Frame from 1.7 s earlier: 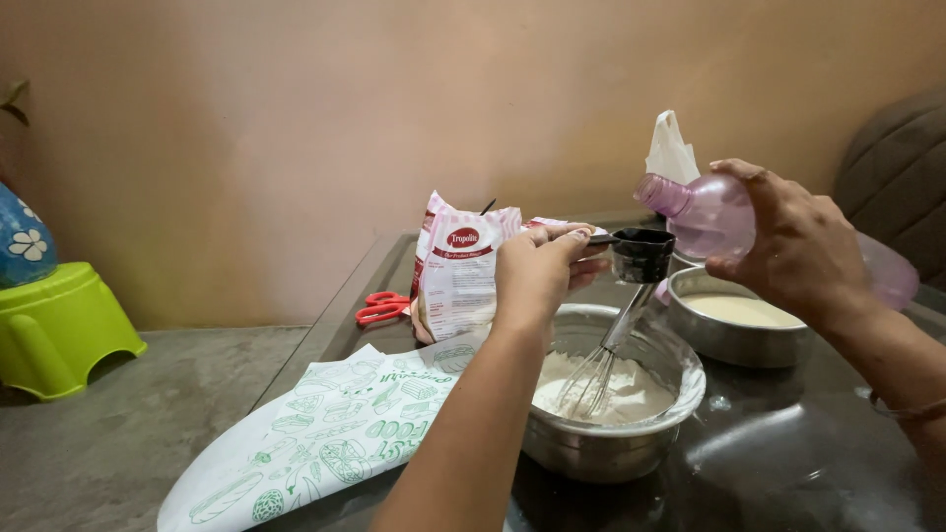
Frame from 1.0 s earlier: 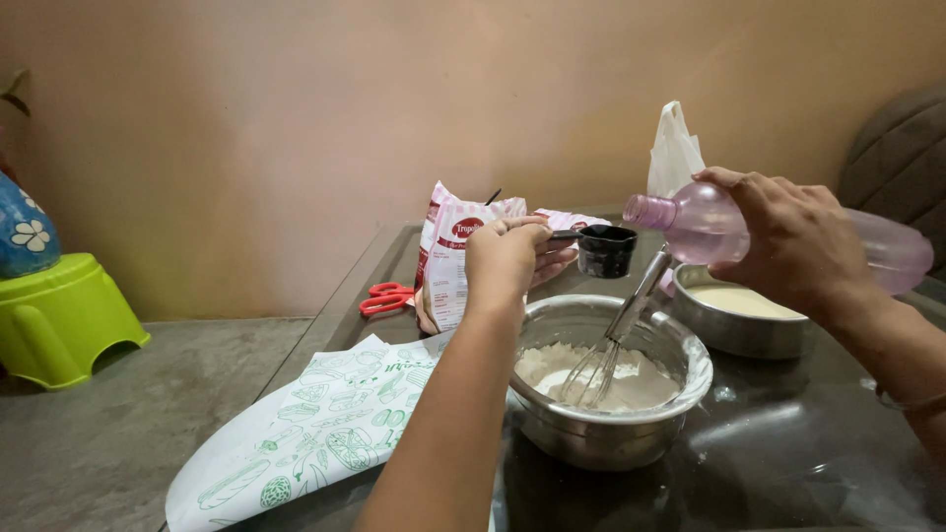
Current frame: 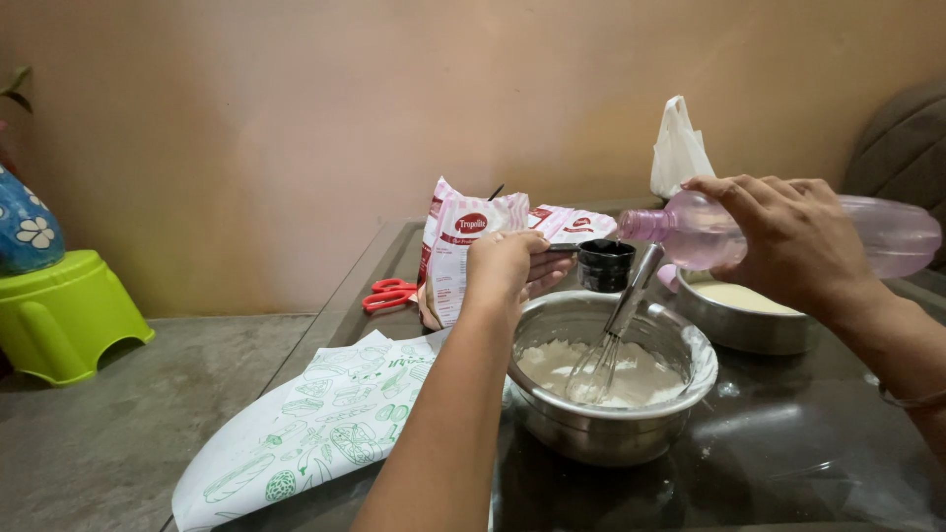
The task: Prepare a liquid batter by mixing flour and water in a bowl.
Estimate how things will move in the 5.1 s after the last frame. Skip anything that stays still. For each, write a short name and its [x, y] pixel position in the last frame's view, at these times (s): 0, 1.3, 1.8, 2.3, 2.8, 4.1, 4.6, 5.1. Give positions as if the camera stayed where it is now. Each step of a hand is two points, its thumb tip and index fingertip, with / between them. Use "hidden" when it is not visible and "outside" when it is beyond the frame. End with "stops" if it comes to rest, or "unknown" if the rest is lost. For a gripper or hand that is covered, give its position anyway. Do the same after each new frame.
pink translucent water bottle: [783, 233] [784, 237] [779, 243] [762, 244] [754, 249] [776, 248] [792, 255] [792, 255]
right hand: [691, 281]/[695, 179] [694, 284]/[691, 186] [689, 282]/[701, 173] [694, 256]/[729, 151] [702, 221]/[785, 140] [722, 208]/[849, 100] [715, 216]/[820, 86] [749, 201]/[843, 103]

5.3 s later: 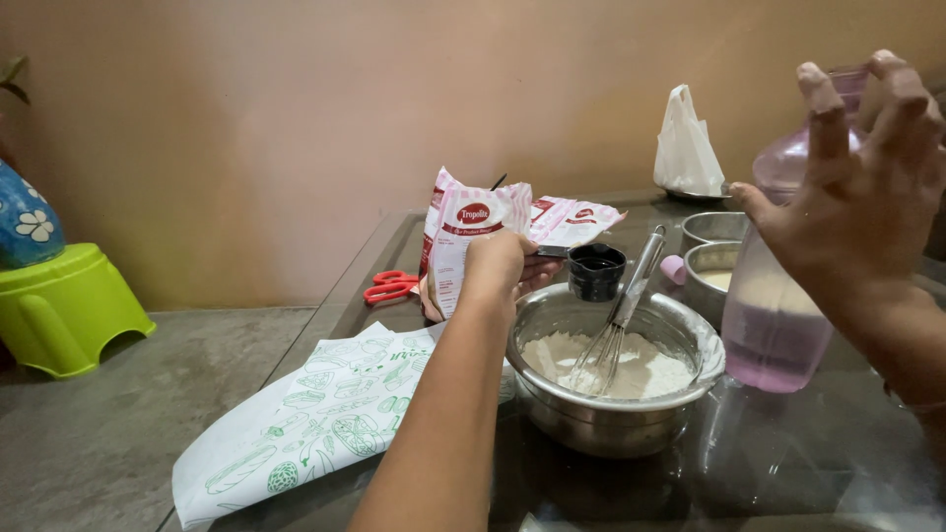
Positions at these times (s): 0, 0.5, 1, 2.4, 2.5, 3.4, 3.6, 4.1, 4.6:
black measuring cup: [594, 270] [594, 270] [588, 272] [572, 277] [569, 279] [566, 302] [566, 306] [566, 278] [571, 281]
steel wire whisk: [618, 324] [618, 324] [618, 323] [621, 315] [631, 307] [618, 309] [639, 314] [652, 307] [627, 305]
left hand: [528, 245]/[542, 245] [527, 244]/[538, 245] [525, 244]/[538, 246] [525, 242]/[514, 227] [520, 243]/[511, 228] [512, 267]/[509, 251] [518, 266]/[513, 252] [525, 242]/[513, 224] [529, 247]/[519, 230]
right hand: [755, 198]/[827, 100] [752, 179]/[799, 103] [632, 253]/[634, 219] [623, 266]/[629, 292] [646, 254]/[647, 271] [616, 280]/[642, 302] [639, 273]/[647, 296] [645, 262]/[656, 291] [633, 268]/[642, 290]

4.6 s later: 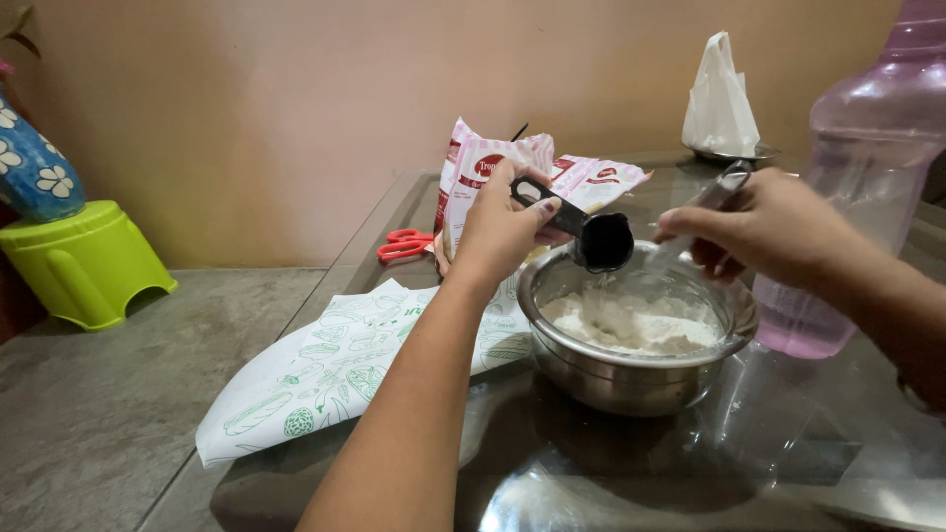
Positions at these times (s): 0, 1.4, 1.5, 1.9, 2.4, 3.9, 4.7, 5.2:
black measuring cup: [599, 238] [614, 243] [612, 242] [616, 233] [622, 224] stops
steel wire whisk: [658, 263] [674, 265] [674, 265] [675, 260] [734, 263] [676, 260] [695, 266] [705, 286]
left hand: [555, 201]/[545, 183] [563, 212]/[561, 198] [566, 211]/[565, 200] [564, 206]/[563, 196] [561, 203]/[553, 198] [561, 207]/[555, 199] stops
right hand: [667, 222]/[676, 246] [670, 218]/[688, 250] [671, 217]/[691, 251] [673, 212]/[686, 243] [735, 202]/[746, 235] [675, 219]/[687, 248] [691, 216]/[714, 248] [699, 233]/[708, 262]

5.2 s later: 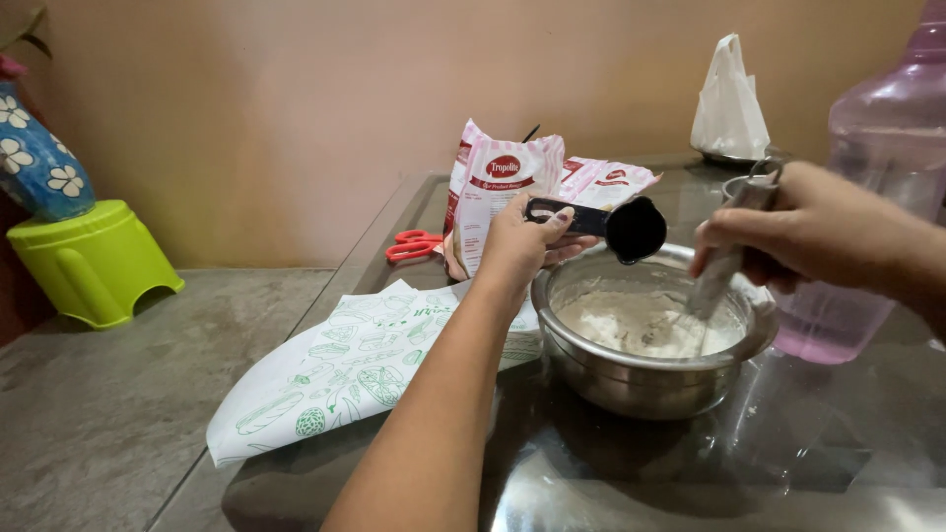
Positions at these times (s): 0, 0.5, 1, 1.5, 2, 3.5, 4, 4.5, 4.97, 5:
steel wire whisk: [711, 287] [657, 260] [700, 291] [685, 267] [730, 275] [724, 259] [708, 242] [690, 277] [707, 250] [695, 256]
right hand: [705, 233]/[714, 262] [652, 218]/[658, 244] [697, 243]/[701, 267] [688, 235]/[705, 256] [712, 225]/[733, 255] [734, 212]/[744, 236] [717, 197]/[723, 225] [702, 215]/[705, 254] [706, 217]/[718, 243] [694, 226]/[709, 249]

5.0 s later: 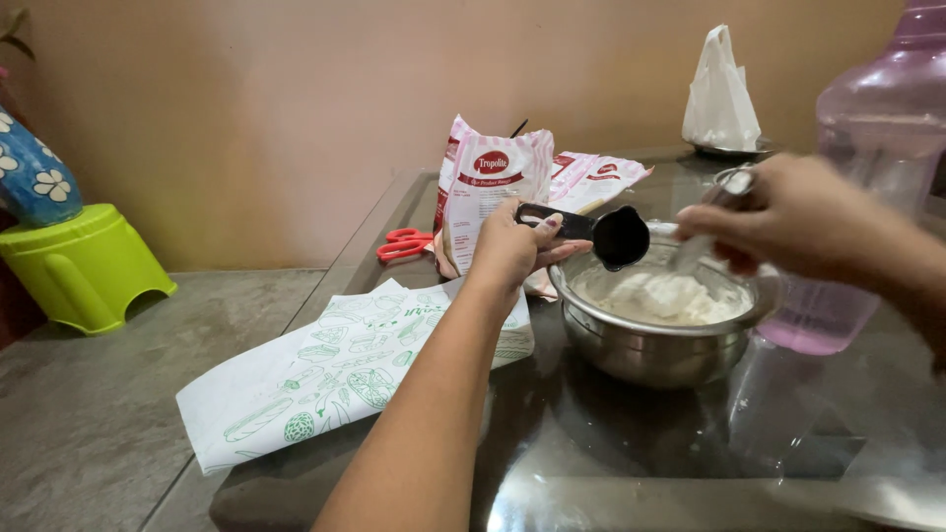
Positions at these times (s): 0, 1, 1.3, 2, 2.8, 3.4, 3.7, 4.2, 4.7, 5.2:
pink translucent water bottle: [863, 180] [863, 180] [863, 180] [863, 180] [863, 180] [863, 180] [863, 180] [800, 207] [803, 216] [812, 204]
black measuring cup: [615, 235] [613, 235] [615, 234] [615, 230] [676, 209] [707, 180] [706, 188] [665, 189] [634, 213] [628, 224]
steel wire whisk: [690, 254] [660, 246] [701, 265] [688, 253] stops
left hand: [556, 216]/[548, 212] [554, 217]/[548, 215] [554, 218]/[548, 215] [552, 215]/[553, 212] [601, 199]/[602, 190] [620, 197]/[648, 176] [624, 200]/[649, 181] [592, 195]/[614, 178] [568, 203]/[583, 189] [562, 217]/[574, 202]
right hand: [689, 224]/[704, 247] [673, 216]/[677, 237] [705, 222]/[709, 244] [681, 223]/[748, 137] [706, 200]/[715, 147] [771, 145]/[791, 80] [781, 117]/outside [709, 197]/[768, 100] [734, 258]/[732, 146] [745, 264]/[722, 155]

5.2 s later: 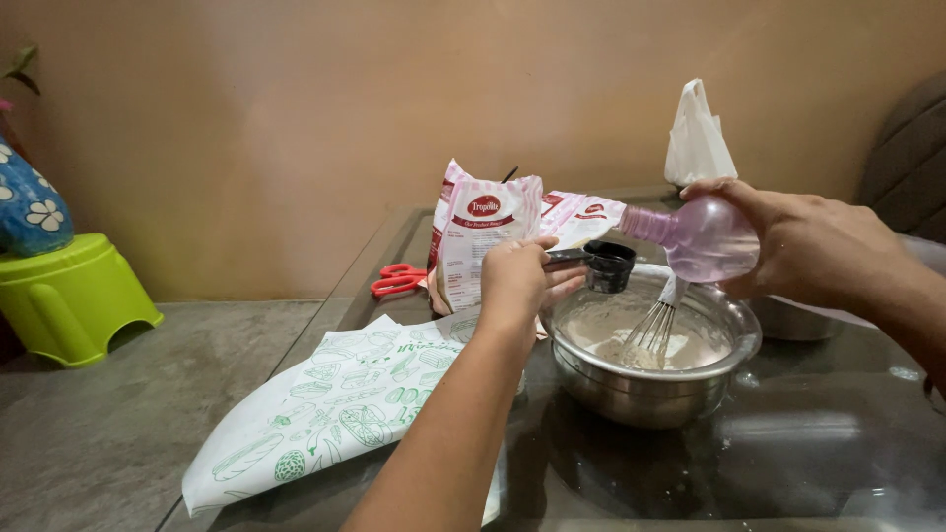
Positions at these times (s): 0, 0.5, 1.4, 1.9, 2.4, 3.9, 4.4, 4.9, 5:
right hand: [718, 306]/[693, 200] [723, 314]/[691, 210] [730, 308]/[701, 203] [732, 308]/[702, 203] [727, 311]/[703, 203] [721, 303]/[709, 188] [721, 306]/[700, 197] stops

